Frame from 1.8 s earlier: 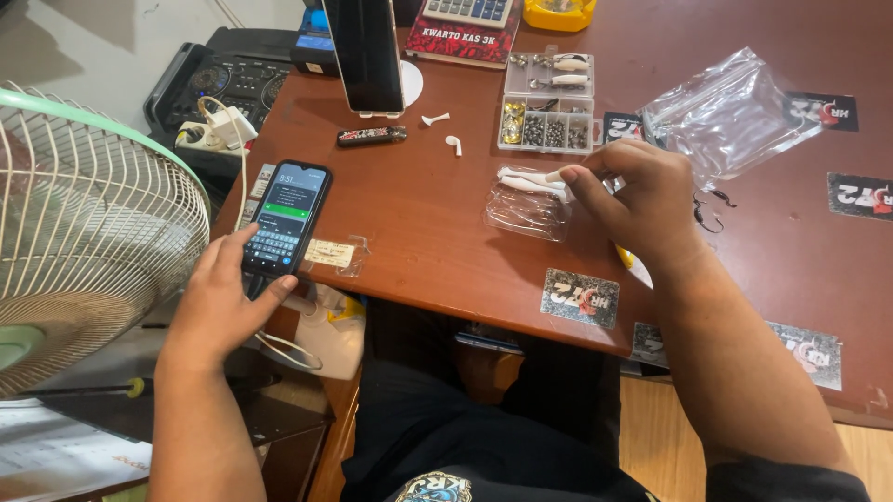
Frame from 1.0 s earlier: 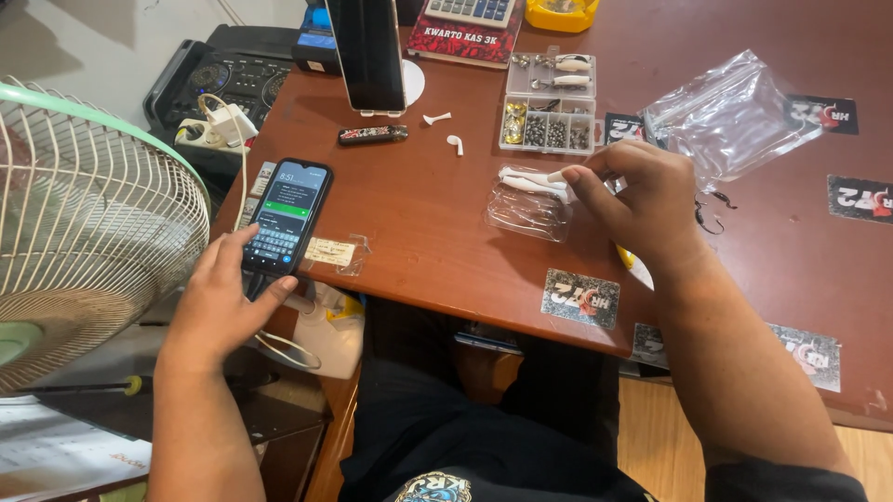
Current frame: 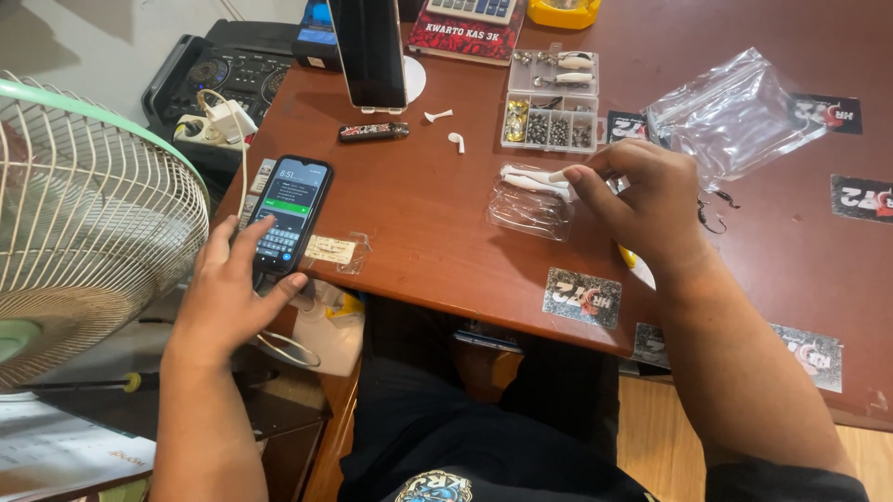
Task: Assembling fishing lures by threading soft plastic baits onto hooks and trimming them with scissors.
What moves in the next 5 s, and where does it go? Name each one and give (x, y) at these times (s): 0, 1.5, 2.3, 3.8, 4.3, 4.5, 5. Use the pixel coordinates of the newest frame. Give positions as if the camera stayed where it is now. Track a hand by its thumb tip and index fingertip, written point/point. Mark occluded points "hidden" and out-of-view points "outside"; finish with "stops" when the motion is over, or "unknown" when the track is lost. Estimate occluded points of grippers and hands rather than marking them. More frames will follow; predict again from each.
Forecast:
left hand: (303, 283)/(272, 218) (296, 287)/(273, 235) (298, 293)/(286, 243) (303, 278)/(269, 221) (306, 281)/(282, 225) (308, 280)/(287, 227) (314, 270)/(286, 213)

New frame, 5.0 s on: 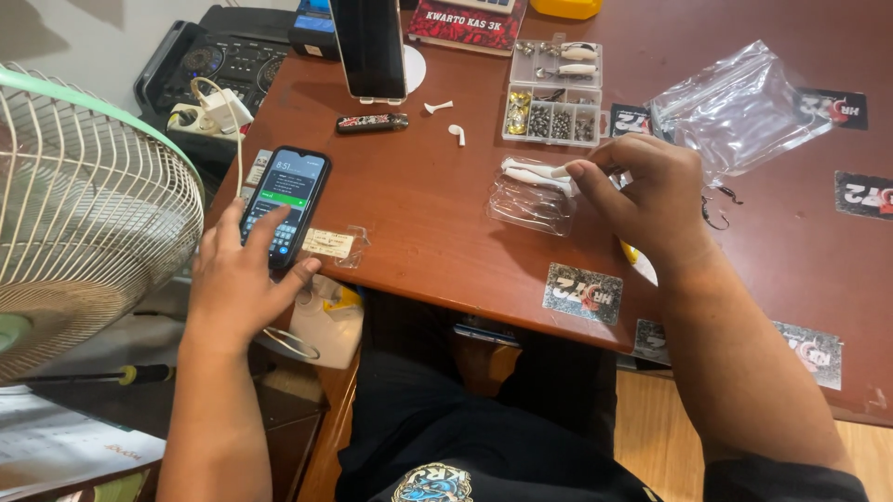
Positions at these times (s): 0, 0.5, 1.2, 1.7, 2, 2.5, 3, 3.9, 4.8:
white soft plastic bait: (562, 172) (562, 171) (562, 169) (562, 172) (562, 172) (577, 163) (577, 144) hidden hidden
left hand: (312, 263)/(283, 205) (315, 263)/(283, 193) (314, 260)/(293, 194) (317, 256)/(272, 191) (456, 238)/(443, 161) (578, 169)/(599, 142) (580, 153)/(595, 122) (579, 159)/(600, 117) (543, 126)/(573, 115)
right hand: (576, 158)/(588, 172) (576, 157)/(587, 170) (572, 157)/(587, 169) (572, 162)/(586, 173) (574, 159)/(589, 172) (586, 148)/(595, 165) (592, 138)/(598, 155) (585, 136)/(585, 156) (722, 195)/(739, 185)

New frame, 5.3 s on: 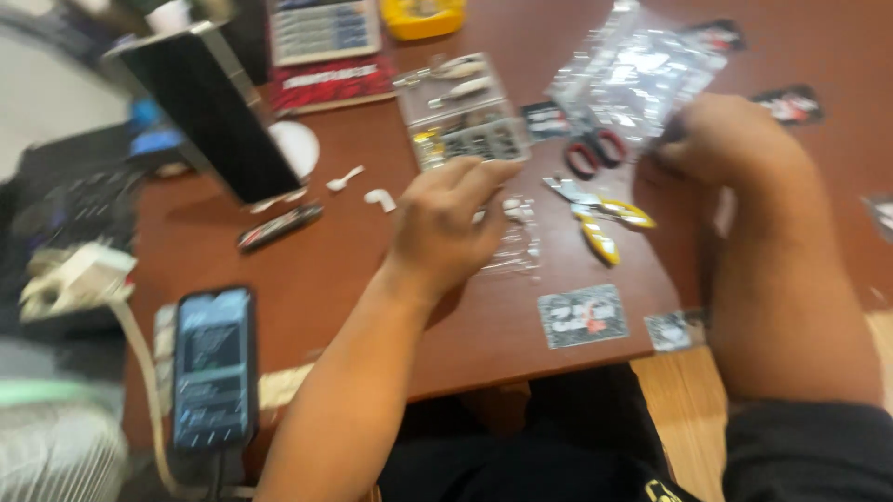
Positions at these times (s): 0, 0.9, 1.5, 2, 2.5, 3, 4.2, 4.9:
black fishing hook: hidden hidden hidden hidden hidden hidden (552, 179) (561, 141)
left hand: (492, 192)/(516, 167) (487, 181)/(502, 160) (495, 186)/(511, 170) (492, 187)/(510, 170) (493, 189)/(510, 172) (497, 189)/(515, 168) (545, 187)/(546, 181) (500, 158)/(517, 102)
right hand: (663, 160)/(676, 157) (634, 155)/(644, 146) (625, 138)/(635, 140) (609, 164)/(609, 153) (615, 174)/(623, 150) (644, 178)/(639, 158) (558, 170)/(548, 161) (570, 148)/(573, 144)

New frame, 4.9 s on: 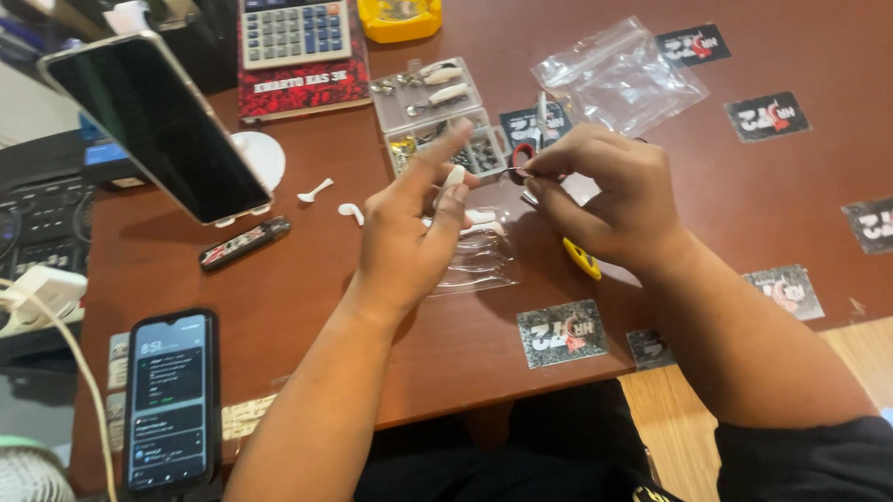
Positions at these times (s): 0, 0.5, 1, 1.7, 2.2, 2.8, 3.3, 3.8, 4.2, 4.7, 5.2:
white soft plastic bait: (453, 181) (476, 187) (476, 195) (485, 201) (486, 205) (482, 207) stops
black fishing hook: (516, 172) (516, 182) (521, 186) (522, 200) (524, 196) (518, 199) stops
left hand: (455, 189)/(469, 133) (481, 191)/(489, 166) (494, 194)/(488, 162) (506, 212)/(504, 192) (510, 216)/(507, 200) stops
right hand: (528, 177)/(529, 174) (534, 182)/(532, 177) (535, 183)/(536, 181) (530, 204)/(537, 193) (529, 217)/(538, 181) (529, 222)/(534, 183) (526, 225)/(529, 186) stops

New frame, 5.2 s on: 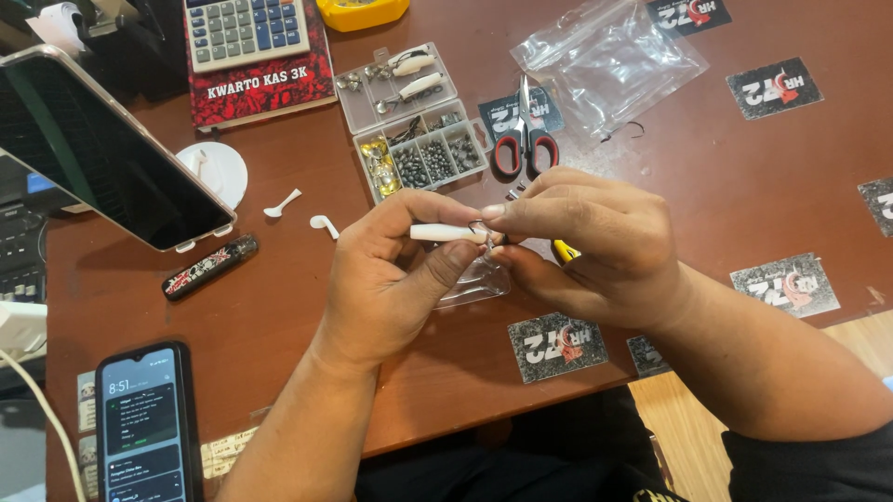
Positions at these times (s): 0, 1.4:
black fishing hook: (481, 229) (495, 244)
left hand: (475, 245)/(474, 222) (475, 267)/(470, 239)

